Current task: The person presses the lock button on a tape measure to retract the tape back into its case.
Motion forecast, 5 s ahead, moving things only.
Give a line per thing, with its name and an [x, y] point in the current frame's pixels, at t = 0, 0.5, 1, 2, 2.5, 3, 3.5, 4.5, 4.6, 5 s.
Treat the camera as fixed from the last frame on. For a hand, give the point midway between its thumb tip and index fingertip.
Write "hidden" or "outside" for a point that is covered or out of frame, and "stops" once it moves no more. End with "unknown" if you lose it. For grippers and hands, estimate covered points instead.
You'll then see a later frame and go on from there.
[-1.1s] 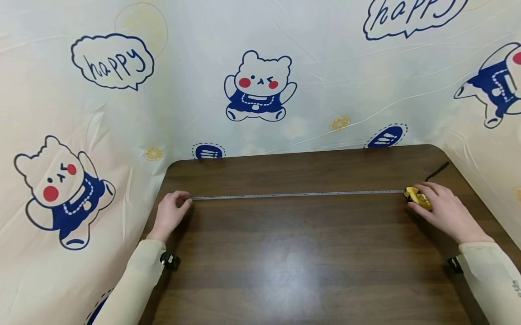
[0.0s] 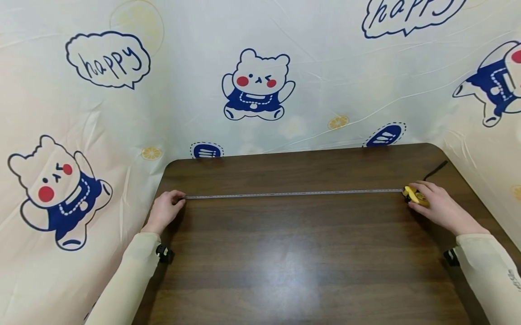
yellow tape measure: [417, 197] [417, 198] [419, 197] [422, 198] [420, 199] [417, 200] [415, 200] [405, 201] stops
left hand: [175, 199] [174, 202] [173, 202] [173, 202] [174, 201] [175, 201] [179, 201] [183, 202] stops
right hand: [403, 195] [403, 200] [406, 204] [412, 208] [410, 202] [407, 199] [403, 200] [394, 201] stops

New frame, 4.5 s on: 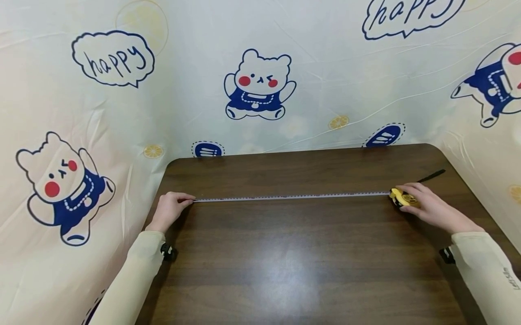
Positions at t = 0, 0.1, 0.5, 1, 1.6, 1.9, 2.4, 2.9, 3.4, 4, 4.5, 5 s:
yellow tape measure: [404, 200] [403, 199] [400, 200] [396, 201] [393, 202] [392, 202] [387, 201] [382, 202] [379, 203] [376, 204] [372, 203] [368, 203]
left hand: [185, 200] [185, 200] [187, 201] [190, 202] [193, 202] [195, 203] [197, 202] [200, 202] [203, 202] [205, 202] stops
right hand: [393, 200] [392, 199] [389, 199] [384, 201] [381, 202] [379, 202] [374, 201] [369, 202] [367, 203] [363, 203] [359, 203] [356, 203]

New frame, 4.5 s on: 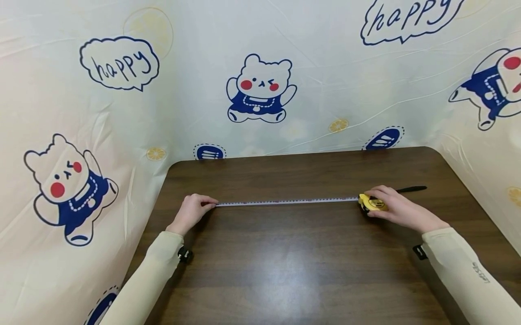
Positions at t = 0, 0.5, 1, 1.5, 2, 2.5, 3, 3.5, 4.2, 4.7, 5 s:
yellow tape measure: [372, 205] [368, 205] [364, 205] [361, 205] [357, 205] [354, 206] [353, 207] [350, 208] [347, 208] [343, 208] [341, 208]
left hand: [208, 205] [210, 205] [213, 206] [216, 206] [221, 205] [224, 206] [228, 206] [232, 206] [235, 205] [238, 205] [240, 205]
right hand: [359, 205] [356, 205] [351, 205] [348, 205] [345, 206] [341, 207] [339, 208] [337, 208] [334, 209] [330, 209] [328, 209]

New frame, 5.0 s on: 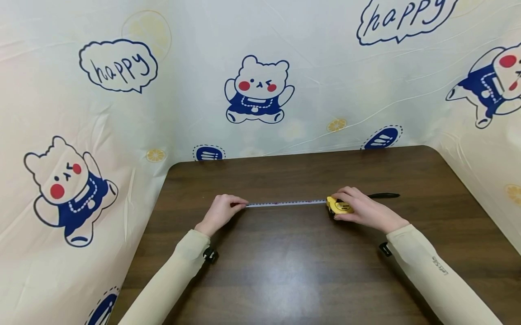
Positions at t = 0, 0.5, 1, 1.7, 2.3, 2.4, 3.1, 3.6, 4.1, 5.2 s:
yellow tape measure: [339, 208] [337, 208] [333, 208] [329, 208] [324, 208] [324, 208] [320, 208] [316, 210] [313, 211] [303, 215]
left hand: [239, 205] [243, 205] [246, 204] [251, 204] [257, 204] [258, 204] [262, 204] [267, 205] [271, 206] [284, 208]

